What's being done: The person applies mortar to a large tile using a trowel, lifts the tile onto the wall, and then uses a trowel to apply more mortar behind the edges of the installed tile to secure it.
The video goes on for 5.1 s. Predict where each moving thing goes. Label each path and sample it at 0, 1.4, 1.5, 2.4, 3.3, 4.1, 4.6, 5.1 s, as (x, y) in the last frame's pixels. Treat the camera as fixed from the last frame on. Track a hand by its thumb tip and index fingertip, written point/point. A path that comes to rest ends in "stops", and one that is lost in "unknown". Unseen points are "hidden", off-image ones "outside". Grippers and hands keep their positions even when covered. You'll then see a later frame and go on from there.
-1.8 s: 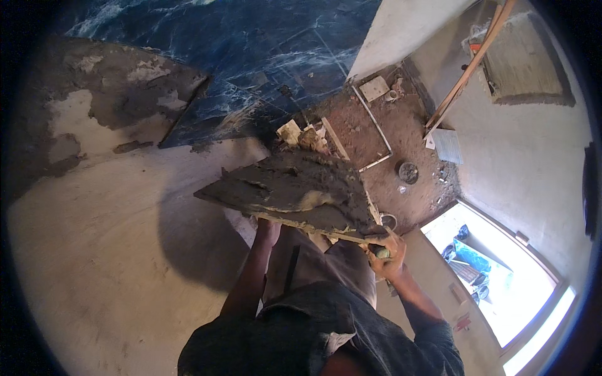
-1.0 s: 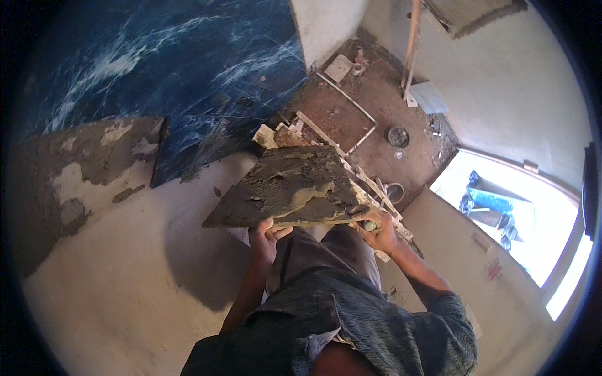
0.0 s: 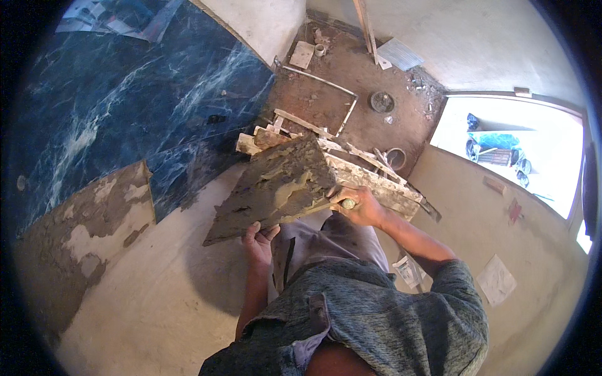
large mortar-coated tile: (277, 188) (275, 189) (271, 188) (262, 195) (262, 200) (270, 203) (272, 208) (275, 208)
metal trowel with wooden handle: (347, 204) (366, 189) (367, 188) (365, 182) (369, 186) (369, 185) (370, 192) (369, 194)
left hand: (257, 225)/(260, 217) (291, 191)/(280, 183) (284, 193)/(275, 185) (255, 212)/(264, 206) (258, 219)/(270, 210) (261, 218)/(270, 209) (262, 224)/(271, 214) (265, 223)/(272, 214)
right hand: (335, 208)/(333, 203) (351, 195)/(356, 191) (350, 195)/(355, 189) (348, 194)/(354, 183) (355, 195)/(361, 187) (356, 194)/(360, 188) (357, 201)/(361, 194) (357, 202)/(359, 194)

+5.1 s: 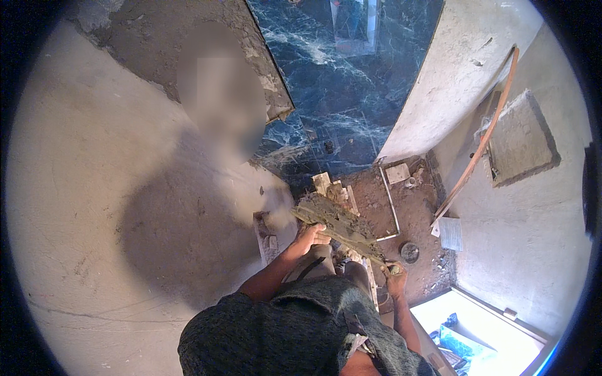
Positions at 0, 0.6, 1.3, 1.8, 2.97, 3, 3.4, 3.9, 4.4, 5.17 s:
metal trowel with wooden handle: (394, 270) (394, 271) (389, 282) (384, 281) (389, 283) (389, 282) (389, 284) (389, 282) (392, 282) (394, 284)
left hand: (323, 226)/(325, 228) (317, 230)/(321, 231) (320, 230)/(321, 232) (314, 241)/(316, 238) (301, 220)/(302, 225) (300, 220)/(302, 226) (300, 221)/(300, 226) (299, 226)/(301, 231) (301, 226)/(303, 231) (306, 224)/(303, 228)
right hand: (383, 268)/(387, 266) (383, 271)/(386, 269) (393, 268)/(387, 263) (388, 265)/(383, 264) (395, 263)/(389, 261) stops

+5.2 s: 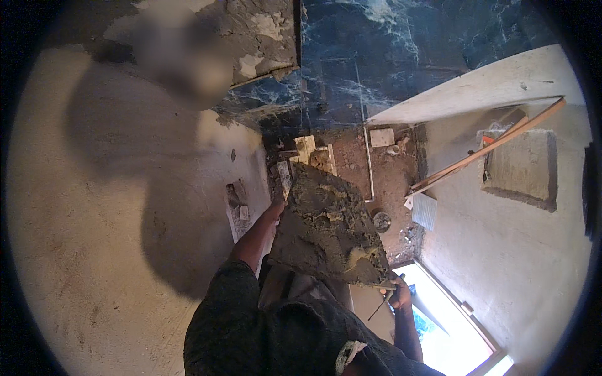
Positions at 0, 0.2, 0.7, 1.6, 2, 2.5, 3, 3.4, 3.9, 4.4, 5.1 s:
large mortar-coated tile: (325, 224) (324, 226) (324, 229) (321, 225) (318, 216) (314, 219) (321, 224) (316, 226) (318, 227) (321, 227) (321, 223)
metal trowel with wooden handle: (385, 300) (383, 303) (381, 305) (383, 292) (385, 277) (381, 275) (376, 283) (370, 285) (369, 285) (369, 285) (366, 282)
left hand: (287, 201)/(282, 203) (287, 204)/(284, 206) (283, 204)/(277, 207) (272, 213)/(269, 216) (264, 206)/(260, 208) (257, 212)/(257, 216) (270, 216)/(269, 221) (266, 220)/(265, 226) (259, 219)/(258, 223) (264, 221)/(268, 223) (264, 236)/(269, 241)
right hand: (393, 280)/(386, 272) (391, 285)/(386, 276) (387, 288)/(382, 277) (394, 273)/(389, 262) (392, 255)/(387, 244) (382, 260)/(377, 251) (376, 268)/(374, 260) (369, 270)/(369, 262) (368, 271)/(367, 264) (370, 272)/(367, 267) (364, 271)/(363, 264)

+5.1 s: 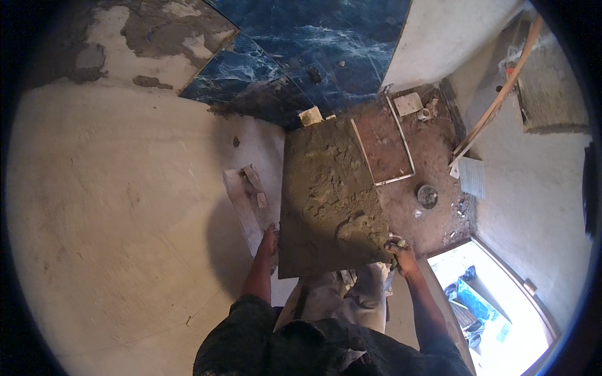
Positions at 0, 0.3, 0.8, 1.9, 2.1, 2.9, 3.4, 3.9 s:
large mortar-coated tile: (329, 196) (337, 196) (332, 200) (330, 201) (329, 203) (337, 212) (334, 213) (330, 214)
metal trowel with wooden handle: (393, 263) (394, 265) (392, 268) (388, 278) (388, 276) (381, 275) (393, 253) (367, 186)
left hand: (271, 222)/(281, 228) (277, 232)/(288, 235) (277, 253)/(284, 250) (281, 279)/(285, 270) (281, 280)/(284, 270) (314, 271)/(312, 260) (318, 276)/(314, 265) (314, 285)/(313, 278)
right hand: (389, 249)/(388, 240) (387, 249)/(388, 242) (384, 250)/(385, 246) (380, 259)/(382, 252) (380, 259)/(381, 251) (373, 256)/(372, 252) (391, 232)/(384, 231) (348, 177)/(349, 171)

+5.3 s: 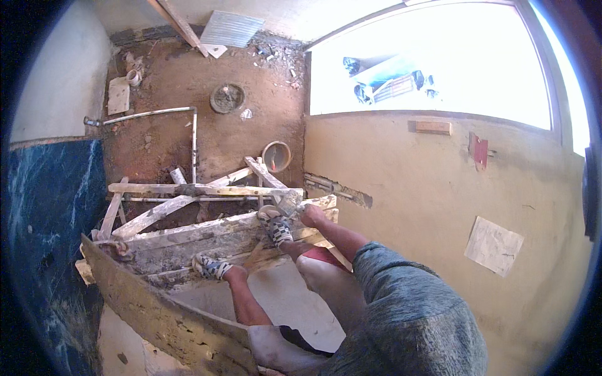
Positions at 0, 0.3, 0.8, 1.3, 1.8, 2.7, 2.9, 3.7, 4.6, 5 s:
large mortar-coated tile: (160, 318) (159, 314) (169, 335) (177, 325) (173, 321) (167, 318) (165, 316) (161, 323) (160, 315) (159, 325)
metal trowel with wooden handle: (293, 204) (300, 216) (297, 222) (301, 222) hidden hidden hidden hidden hidden hidden
left hand: (235, 361)/(231, 351) (233, 363)/(230, 352) outside outside/(258, 371) (262, 367)/(255, 361) (263, 366)/(255, 358) (263, 365)/(255, 356) (267, 349)/(261, 340) unknown
right hand: (296, 218)/(299, 214) (306, 228)/(309, 226) (302, 236)/(304, 229) (310, 233)/(309, 223) (257, 235)/(251, 231) (199, 294)/(196, 290) (198, 291)/(196, 286) (207, 259)/(208, 267) (216, 269)/(224, 266) (211, 269)/(214, 264)

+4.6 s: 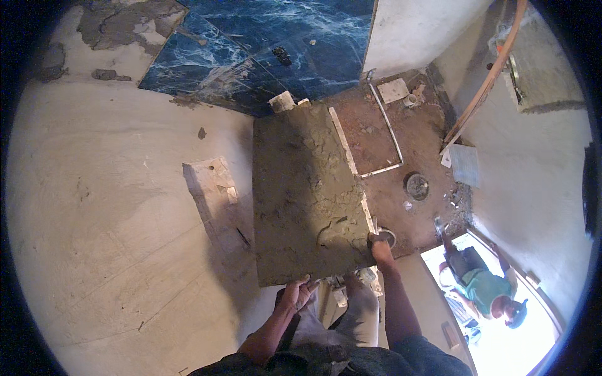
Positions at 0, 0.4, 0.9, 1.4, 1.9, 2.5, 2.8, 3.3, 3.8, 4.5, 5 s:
large mortar-coated tile: (309, 195) (305, 195) (301, 193) (301, 196) (297, 196) (307, 211) (326, 229) (359, 251) (384, 268) (398, 266) (426, 244)
right hand: (372, 238)/(369, 241) (370, 235)/(368, 235) (372, 239)/(371, 233) (369, 241)/(369, 234) (364, 241)/(366, 234) (368, 262)/(371, 260) (380, 285)/(378, 292) (389, 311)/(384, 316) (402, 329)/(393, 334) (397, 327)/(389, 329) (410, 299)/(404, 293)

